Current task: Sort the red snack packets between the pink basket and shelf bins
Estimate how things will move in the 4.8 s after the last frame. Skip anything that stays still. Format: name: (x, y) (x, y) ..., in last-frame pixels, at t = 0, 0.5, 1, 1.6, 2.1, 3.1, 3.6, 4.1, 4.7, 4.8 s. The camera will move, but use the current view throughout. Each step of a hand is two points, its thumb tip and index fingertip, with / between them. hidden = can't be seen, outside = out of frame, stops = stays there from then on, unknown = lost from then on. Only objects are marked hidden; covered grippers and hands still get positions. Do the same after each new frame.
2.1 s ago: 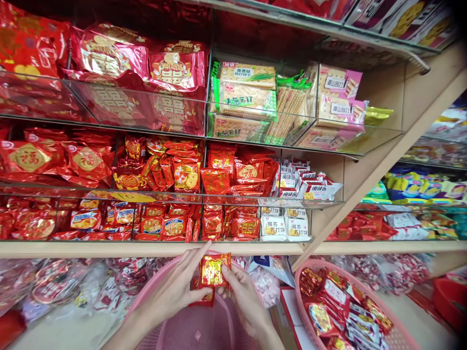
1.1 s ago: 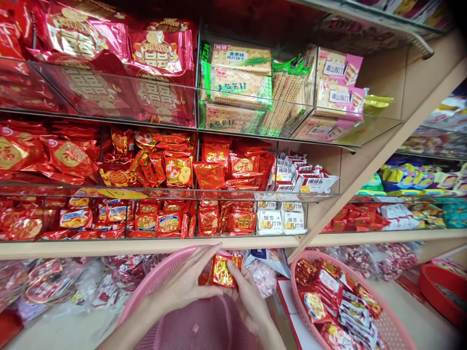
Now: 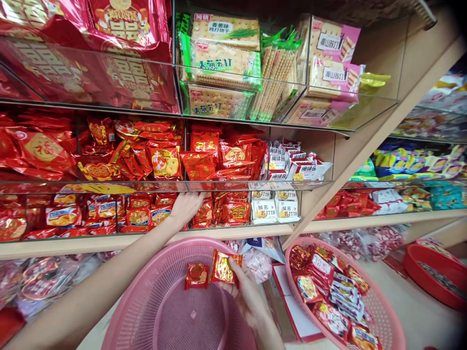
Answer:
stack of red and gold snack packets: (225, 268) (224, 269) (223, 269) (219, 263) (218, 267) (231, 269) (231, 266) (232, 259) (233, 223) (232, 223)
small red snack packet: hidden hidden hidden (203, 215) (202, 217) (199, 271) (196, 268) stops
left hand: (201, 198)/(203, 193) (201, 199)/(202, 192) (202, 202)/(204, 192) (203, 207)/(208, 192) (206, 227)/(208, 201) (196, 281)/(205, 261) (210, 213)/(211, 208) (216, 201)/(218, 201) (214, 209)/(218, 208) (214, 208)/(216, 206)
right hand: (230, 258)/(223, 257) (229, 259)/(223, 258) (227, 259)/(222, 259) (222, 255)/(217, 252) (222, 257)/(216, 254) (234, 260)/(230, 259) (237, 257)/(232, 258) (244, 246)/(232, 247) (237, 216)/(235, 215) (236, 216)/(235, 217)

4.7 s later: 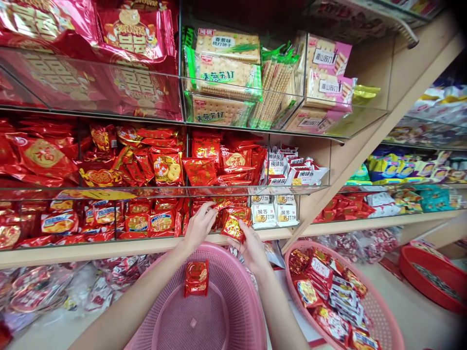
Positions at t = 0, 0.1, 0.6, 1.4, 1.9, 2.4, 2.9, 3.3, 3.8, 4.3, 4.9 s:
stack of red and gold snack packets: (234, 227) (233, 228) (234, 229) (234, 238) (233, 240) (228, 229) (222, 218) (226, 212) (242, 244) (241, 264) (229, 268)
left hand: (215, 214)/(219, 213) (214, 213)/(217, 210) (212, 208)/(215, 206) (212, 211)/(216, 207) (218, 209)/(217, 196) (217, 213)/(222, 200) (215, 226)/(226, 216) (221, 239)/(233, 231) (232, 255)/(241, 239) (240, 252)/(237, 237) (235, 283)/(218, 252)
right hand: (238, 221)/(236, 220) (238, 220)/(235, 222) (240, 222)/(238, 223) (238, 231)/(236, 230) (237, 234)/(233, 233) (233, 225)/(231, 223) (233, 217)/(229, 215) (230, 218)/(228, 221) (244, 239)/(237, 235) (243, 253)/(240, 242) (238, 250)/(226, 251)

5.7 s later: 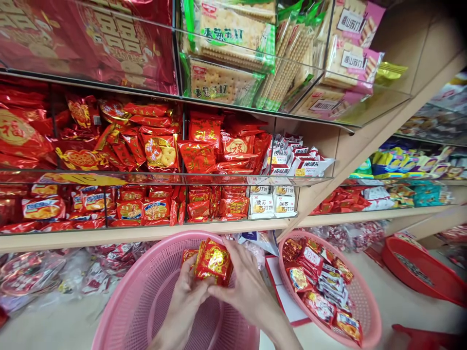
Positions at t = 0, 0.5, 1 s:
stack of red and gold snack packets: (214, 262) (215, 269) (243, 258)
left hand: (214, 273)/(202, 253) (202, 272)/(199, 251) (200, 264)/(201, 255)
right hand: (211, 287)/(220, 238) (219, 290)/(219, 241) (235, 273)/(249, 233)

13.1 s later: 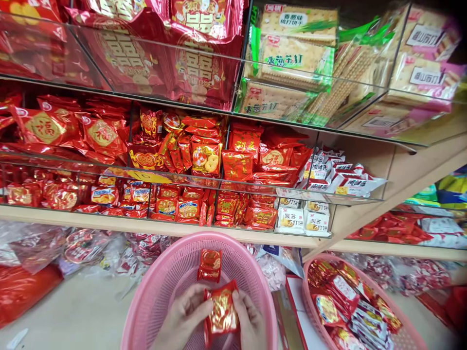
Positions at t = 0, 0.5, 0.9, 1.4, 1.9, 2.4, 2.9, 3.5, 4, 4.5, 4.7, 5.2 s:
red snack packets with gold print: (222, 310) (208, 324) (214, 321) (216, 297) (219, 301) (210, 255) (213, 246) (210, 257) stops
left hand: (213, 297)/(214, 289) (196, 311)/(193, 326) (197, 305)/(199, 311) (202, 297)/(197, 316) (203, 305)/(196, 325) (203, 255)/(196, 263) (205, 245)/(198, 253) (202, 250)/(192, 259) (210, 307)/(219, 292) (221, 290)/(220, 293) (231, 233)/(235, 230) (231, 192)/(233, 186)
right hand: (233, 291)/(227, 294) (227, 307)/(221, 310) unknown

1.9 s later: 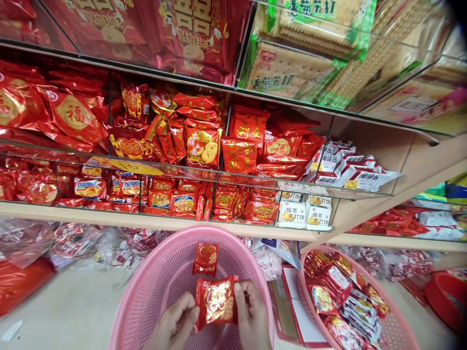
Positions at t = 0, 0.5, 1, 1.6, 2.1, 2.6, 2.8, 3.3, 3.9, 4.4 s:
red snack packets with gold print: (217, 301) (207, 252) (209, 243) (206, 254) stops
left hand: (199, 308)/(191, 328) (199, 252)/(192, 260) (201, 242)/(194, 249) (197, 247)/(188, 256) (207, 304)/(216, 288) (218, 289)/(217, 292) (229, 230)/(234, 226) (229, 186)/(232, 179) (226, 187)/(230, 181) (225, 185)/(237, 180)
right hand: (237, 285)/(234, 298) (219, 242)/(219, 252) (221, 235)/(220, 243) (218, 243)/(221, 253) (223, 242)/(225, 256) (227, 243)/(228, 256) (232, 248)/(230, 259) (232, 256)/(231, 267) (230, 260)/(228, 270) (225, 265)/(224, 275)

